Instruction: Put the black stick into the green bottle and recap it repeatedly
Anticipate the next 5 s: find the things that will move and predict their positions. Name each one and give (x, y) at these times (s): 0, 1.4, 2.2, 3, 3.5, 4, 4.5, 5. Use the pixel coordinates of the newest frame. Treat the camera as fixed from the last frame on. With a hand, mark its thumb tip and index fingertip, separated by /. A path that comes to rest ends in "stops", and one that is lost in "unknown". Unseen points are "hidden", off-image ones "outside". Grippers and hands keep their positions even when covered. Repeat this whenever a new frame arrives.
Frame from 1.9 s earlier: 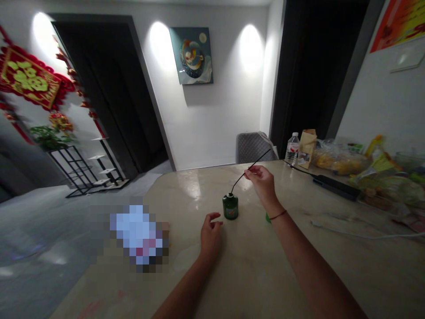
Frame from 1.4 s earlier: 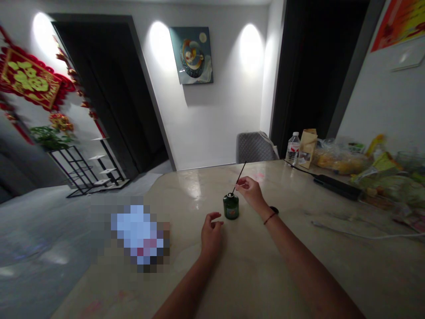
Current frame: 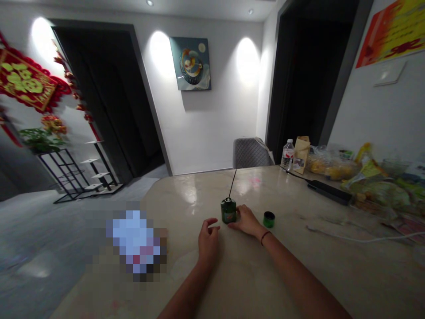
thin black stick: (231, 189) (225, 179) (225, 179) (225, 179) (222, 178) (218, 181) (219, 182) (242, 168)
dark green bottle: (228, 212) (223, 199) stops
left hand: (215, 228)/(216, 221) (216, 230)/(218, 223) (209, 233)/(218, 211) (212, 231)/(215, 230) stops
right hand: (229, 226)/(234, 212) (228, 211)/(235, 204) (255, 220)/(236, 210) (228, 190)/(223, 187) (224, 186)/(223, 187) (222, 185)/(220, 184) (220, 185)/(220, 187) (238, 173)/(238, 175)

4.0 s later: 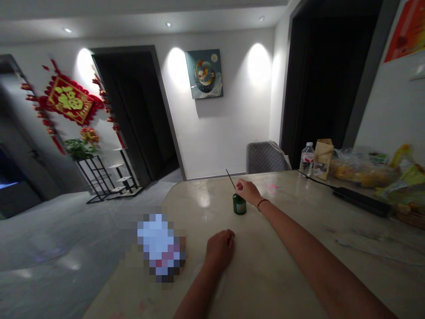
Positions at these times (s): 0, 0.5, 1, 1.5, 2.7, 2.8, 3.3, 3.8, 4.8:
thin black stick: (234, 186) (235, 186) (260, 173) (265, 224) stops
dark green bottle: (240, 205) (240, 205) (240, 205) (240, 205) (240, 205) (240, 205) (240, 205) (239, 218) (232, 227)
shiny green cap: (296, 232) (296, 232) (296, 232) (296, 232) (252, 187) (245, 186) (241, 191) (238, 202) (232, 211)
short white wick stick: hidden hidden (258, 190) (268, 232) (265, 239) stops
left hand: (231, 237)/(234, 237) (231, 236)/(234, 236) (231, 236)/(234, 235) (232, 236)/(234, 235) (228, 236)/(233, 234) (228, 236)/(233, 234) (229, 236)/(234, 235) (234, 235)/(231, 231) (238, 237)/(229, 221)
right hand: (238, 190)/(237, 188) (237, 190)/(237, 192) (256, 178)/(256, 180) (264, 219)/(265, 222) (251, 181)/(249, 183) (244, 180)/(244, 182) (236, 196)/(239, 189) (240, 217)/(240, 204) (251, 210)/(246, 201)

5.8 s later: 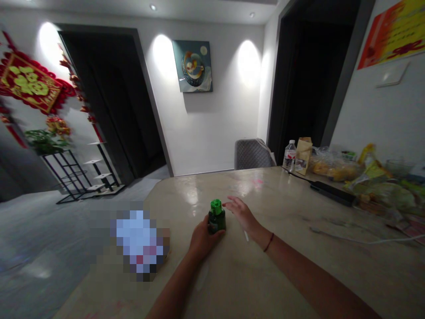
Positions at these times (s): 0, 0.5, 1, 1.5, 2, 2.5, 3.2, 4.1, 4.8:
dark green bottle: (217, 222) (219, 224) (231, 208) stops
shiny green cap: (216, 206) (218, 207) (231, 194) stops
short white wick stick: (246, 236) (246, 236) (246, 236) (246, 215) (249, 214) stops
left hand: (222, 232)/(214, 216) (224, 234)/(216, 218) (220, 229)/(216, 217) (219, 230)/(220, 228) (218, 228)/(220, 229) (217, 226)/(213, 240) (215, 219)/(205, 230) (212, 217)/(213, 248) (221, 229)/(225, 227)
right hand: (227, 203)/(226, 197) (217, 214)/(218, 198) (239, 198)/(237, 188) (246, 220)/(247, 217) (248, 209)/(250, 211) (255, 216)/(251, 222) (243, 220)/(253, 225) (249, 211)/(255, 236) (244, 203)/(244, 205)

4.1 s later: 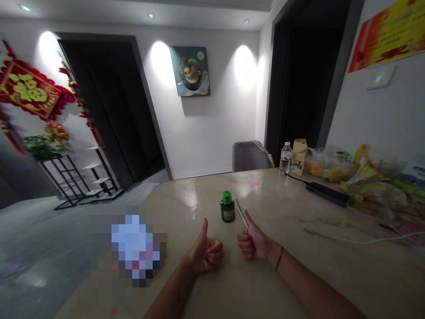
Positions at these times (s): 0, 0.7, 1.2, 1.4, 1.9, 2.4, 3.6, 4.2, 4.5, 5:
dark green bottle: (228, 211) (228, 211) (227, 212) (227, 218) (228, 229) (232, 235) (232, 236) (229, 235) (228, 235) (231, 239)
shiny green cap: (227, 197) (227, 197) (227, 198) (227, 202) (227, 212) (231, 217) (234, 219) (232, 218) (236, 218) (242, 221)
left hand: (207, 221)/(209, 252) (217, 232)/(222, 230) (213, 229)/(216, 227) (217, 228)/(215, 221) (229, 240)/(226, 224) (235, 251)/(231, 231) (236, 253)/(231, 229) (241, 239)/(226, 221) (238, 238)/(223, 225) (241, 243)/(226, 227)
right hand: (245, 214)/(250, 239) (240, 206)/(240, 208) (223, 204)/(226, 197) (224, 210)/(226, 202) (224, 223)/(227, 212) (229, 231)/(230, 214) (230, 226)/(234, 220) (225, 223)/(233, 219) (232, 219)/(236, 220) (242, 224)/(237, 217)

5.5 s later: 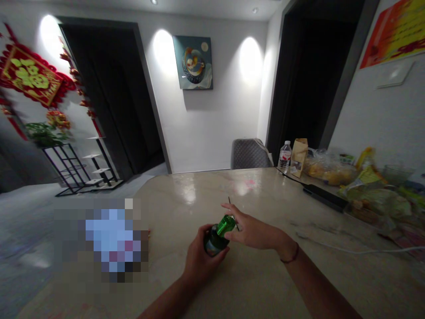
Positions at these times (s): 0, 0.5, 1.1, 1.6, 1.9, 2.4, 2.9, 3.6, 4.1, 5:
shiny green cap: (226, 225) (227, 226) (224, 225) (225, 225) (225, 225) (227, 226) (226, 223) (226, 224) (251, 199) hidden
right hand: (225, 236)/(221, 207) (227, 232)/(219, 215) (227, 234)/(217, 211) (220, 229)/(220, 212) (224, 228)/(222, 215) (225, 224)/(224, 216) (223, 223)/(222, 199) (224, 223)/(225, 208) (250, 198)/(251, 196) unknown

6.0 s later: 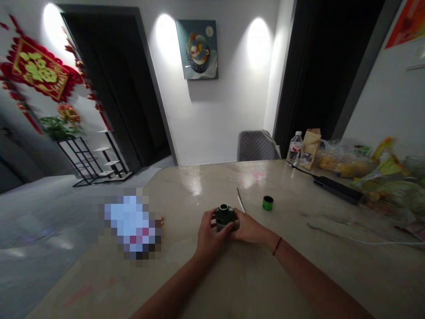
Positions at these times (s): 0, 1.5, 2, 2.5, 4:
dark green bottle: (224, 218) (216, 199) stops
short white wick stick: (241, 205) (241, 205) (241, 205) (241, 206) (219, 186)
left hand: (231, 223)/(220, 210) (206, 217)/(209, 213) (207, 216)/(209, 212) (209, 215)/(211, 212) (208, 215)/(213, 214)

